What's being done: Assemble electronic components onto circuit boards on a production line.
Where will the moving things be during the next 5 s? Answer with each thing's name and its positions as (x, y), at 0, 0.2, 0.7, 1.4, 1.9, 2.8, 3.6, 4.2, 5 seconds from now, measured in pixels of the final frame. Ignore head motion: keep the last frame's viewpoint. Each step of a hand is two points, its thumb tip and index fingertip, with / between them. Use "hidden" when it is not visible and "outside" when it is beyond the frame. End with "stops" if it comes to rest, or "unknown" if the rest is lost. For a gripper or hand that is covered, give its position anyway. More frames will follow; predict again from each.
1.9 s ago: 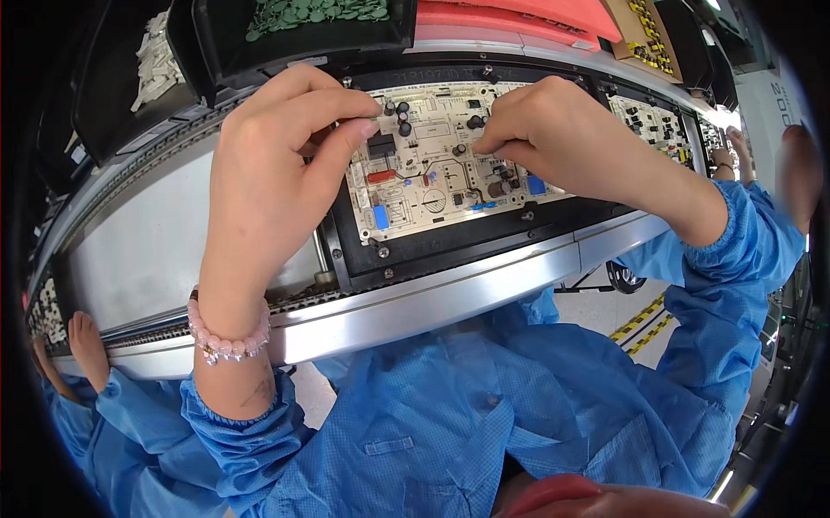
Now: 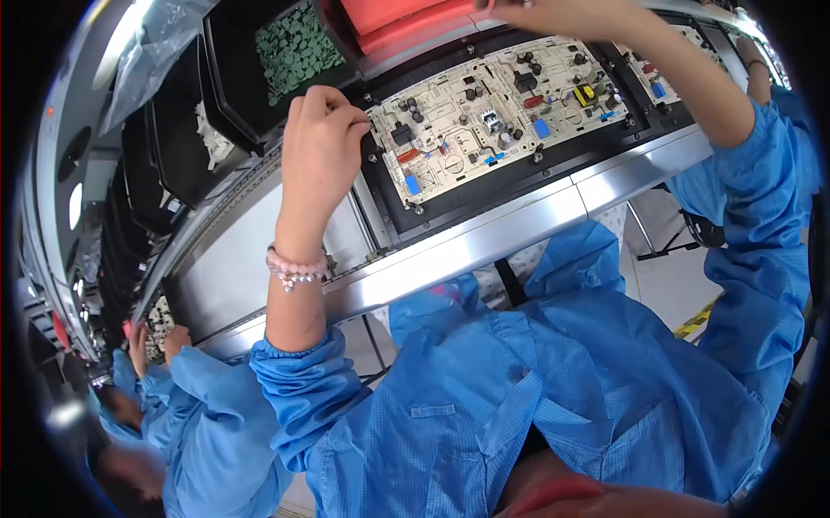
yellow and black transformer: hidden hidden hidden hidden hidden (529, 76) (579, 76) (555, 96) (543, 91)
left hand: (356, 127)/(357, 121) (373, 120)/(374, 114) (405, 147)/(408, 138) (404, 165)/(407, 153) (342, 110)/(330, 93) (283, 72)/(284, 64) (498, 122)/(515, 106) (479, 94)/(487, 63) (309, 182)/(313, 166)
right hand: (500, 16)/(489, 3) outside outside outside outside (539, 89)/(511, 62) (586, 82)/(561, 61) (537, 115)/(520, 100) (529, 119)/(520, 100)

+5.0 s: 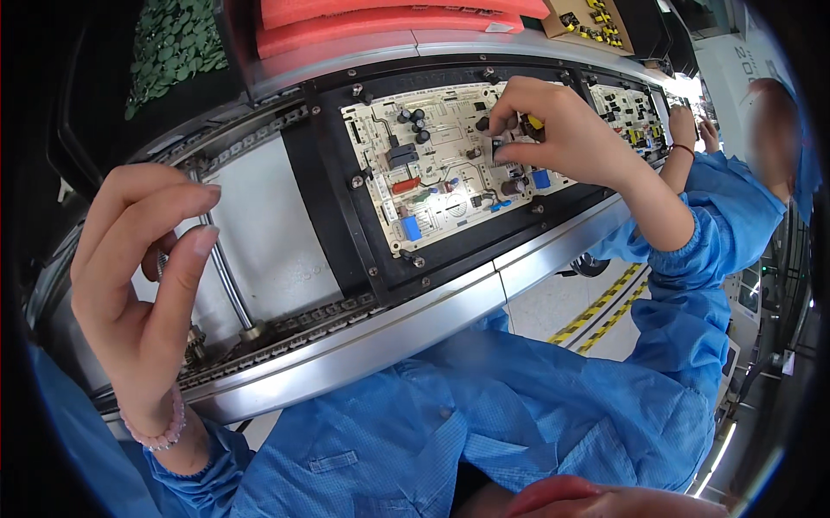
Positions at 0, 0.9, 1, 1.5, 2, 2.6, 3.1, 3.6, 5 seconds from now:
yellow and black transformer: (532, 124) (543, 137) (545, 142) (541, 146) (535, 146) (531, 122) (533, 120) (600, 118) (622, 202)
left hand: (197, 233)/(206, 204) (170, 232)/(176, 210) (171, 232)/(175, 210) (163, 234)/(168, 214) (158, 235)/(163, 216) (145, 235)/(149, 220) (138, 232)/(141, 220) unknown
right hand: (504, 152)/(499, 127) (513, 151)/(496, 128) (515, 155)/(494, 133) (515, 153)/(495, 136) (512, 150)/(495, 140) (504, 149)/(488, 141) (509, 142)/(488, 134) (570, 148)/(575, 123) (617, 239)/(608, 186)

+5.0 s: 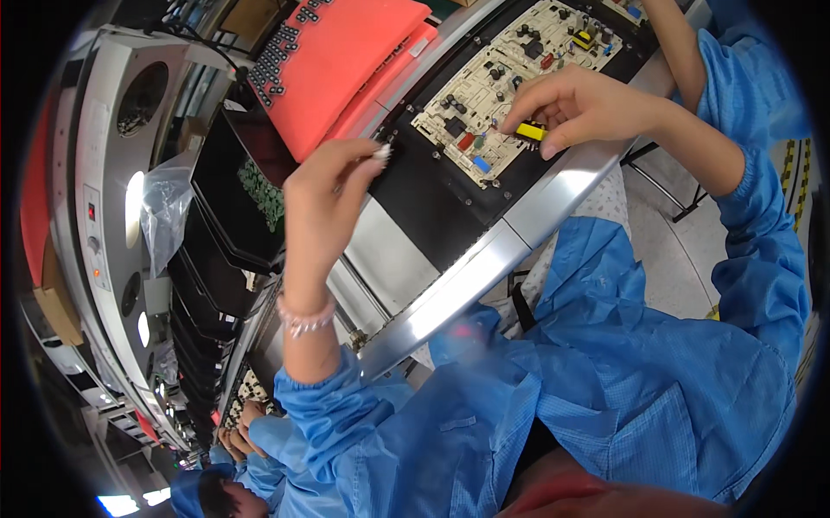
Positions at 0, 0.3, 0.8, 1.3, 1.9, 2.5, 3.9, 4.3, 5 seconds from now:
yellow and black transformer: (529, 133) (571, 121) (576, 105) (572, 100) (559, 104) (520, 144) (463, 153) hidden hidden
white plastic connector: (381, 154) (421, 102) (443, 104) (451, 102) (438, 129) (423, 158) hidden hidden hidden
left hand: (362, 162)/(365, 149) (407, 113)/(411, 99) (423, 114)/(441, 100) (435, 106)/(450, 95) (441, 114)/(457, 103) (401, 165)/(415, 156) (222, 255)/(215, 243) (186, 287)/(171, 279) (232, 292)/(217, 289)
right hand: (546, 163)/(504, 134) (588, 152)/(546, 119) (590, 131)/(552, 101) (584, 123)/(550, 95) (570, 130)/(533, 91) (531, 164)/(502, 124) (485, 156)/(466, 149) (430, 199)/(403, 195) (342, 224)/(330, 219)

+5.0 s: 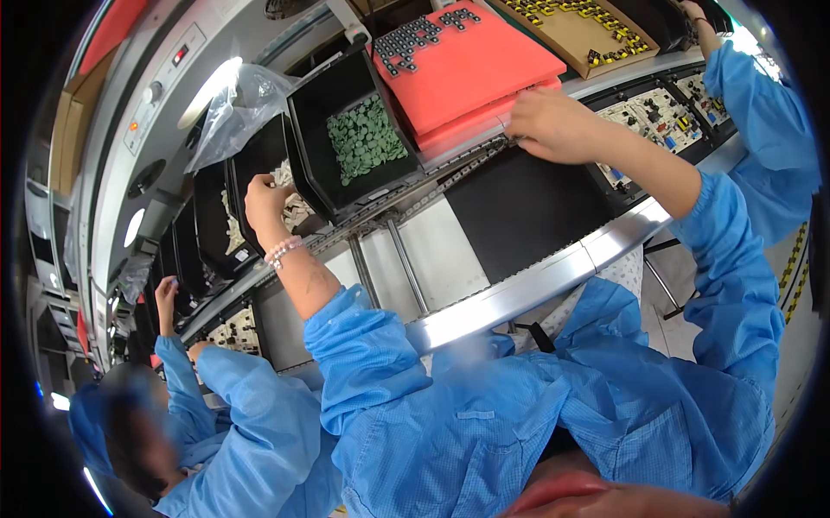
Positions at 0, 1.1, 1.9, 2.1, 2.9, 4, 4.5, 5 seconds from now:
white plastic connector: hidden (332, 231) (537, 177) (533, 155) stops
small finned metal heat sink: hidden hidden (544, 160) (550, 135) (549, 131) (556, 108) (555, 112) (559, 133)
left hand: (287, 192)/(268, 182) (336, 233)/(337, 211) (538, 176)/(540, 174) (533, 149)/(534, 144) (529, 143)/(529, 144) (528, 144)/(531, 141) (528, 148)/(529, 142) (536, 152)/(532, 146)
right hand: (524, 146)/(515, 137) (437, 96)/(418, 83) (553, 168)/(532, 157) (559, 143)/(538, 135) (559, 136)/(542, 127) (560, 99)/(546, 117) (560, 105)/(548, 123) (564, 139)/(550, 143)

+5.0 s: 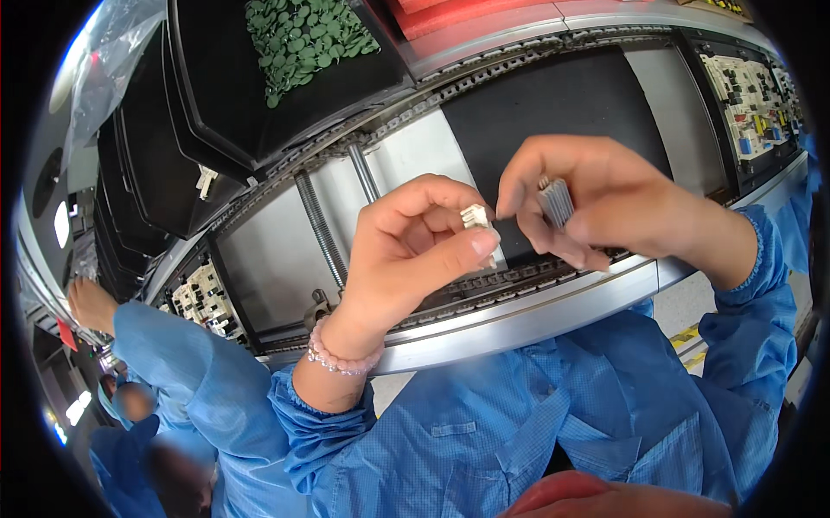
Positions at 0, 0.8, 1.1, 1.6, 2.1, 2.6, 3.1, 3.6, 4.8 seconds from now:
white plastic connector: (479, 227) (512, 249) (513, 254) (504, 265) (512, 261) (509, 263) (567, 243) (570, 241) (593, 312)
small finned metal heat sink: (558, 203) (556, 238) (560, 243) (554, 255) (569, 251) (565, 261) (616, 244) (614, 240) (726, 250)
left hand: (480, 241)/(477, 204) (515, 250)/(513, 245) (513, 254)/(514, 251) (505, 265)/(507, 263) (514, 268)/(512, 260) (510, 268)/(508, 265) (570, 249)/(566, 238) (573, 243)/(569, 238) (587, 337)/(585, 309)
right hand: (565, 237)/(524, 224) (536, 264)/(538, 254) (536, 270)/(538, 260) (528, 280)/(530, 270) (538, 276)/(533, 268) (531, 280)/(529, 269) (585, 252)/(594, 247) (589, 253)/(601, 247) (705, 264)/(702, 262)

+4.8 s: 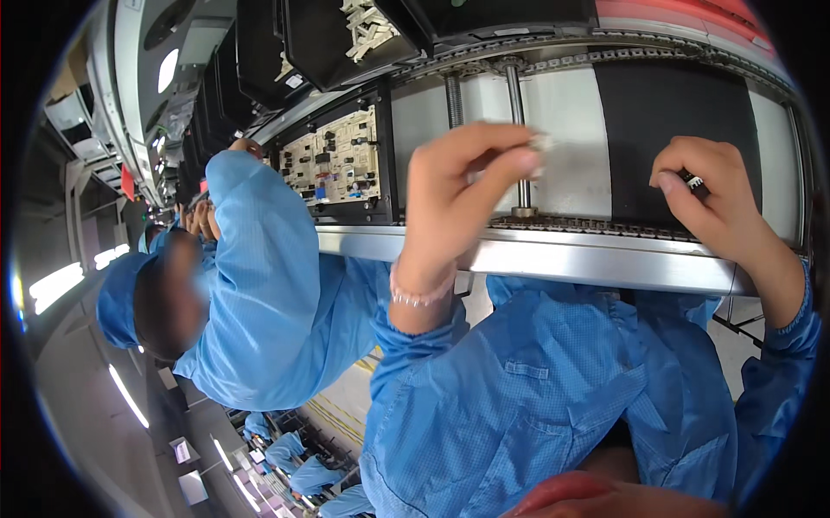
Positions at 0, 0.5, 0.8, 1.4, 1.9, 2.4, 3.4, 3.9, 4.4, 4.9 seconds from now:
white plastic connector: (539, 146) (435, 191) (429, 185) (426, 180) (618, 193) (406, 121) hidden hidden hidden hidden
small finned metal heat sink: (694, 184) (697, 187) (705, 202) (707, 202) (759, 230) (740, 228) (719, 233) (702, 230) (680, 196) (635, 179)
black carrier with circuit boards: (331, 158) (338, 149) (339, 153) (346, 156) (486, 142) (464, 139) stops
left hand: (531, 163)/(534, 143) (433, 196)/(424, 194) (424, 185)/(415, 189) (422, 180)/(416, 189) (609, 198)/(599, 202) (401, 116)/(394, 115) (413, 118)/(398, 126) (415, 114)/(399, 124) (420, 115)/(406, 120) outside
right hand: (668, 185)/(667, 184) (673, 189)/(670, 185) (682, 200)/(678, 195) (681, 199)/(679, 197) (740, 229)/(737, 224) (720, 224)/(714, 220) (694, 229)/(697, 224) (680, 221)/(680, 218) (663, 205)/(660, 195) (630, 187)/(614, 158)

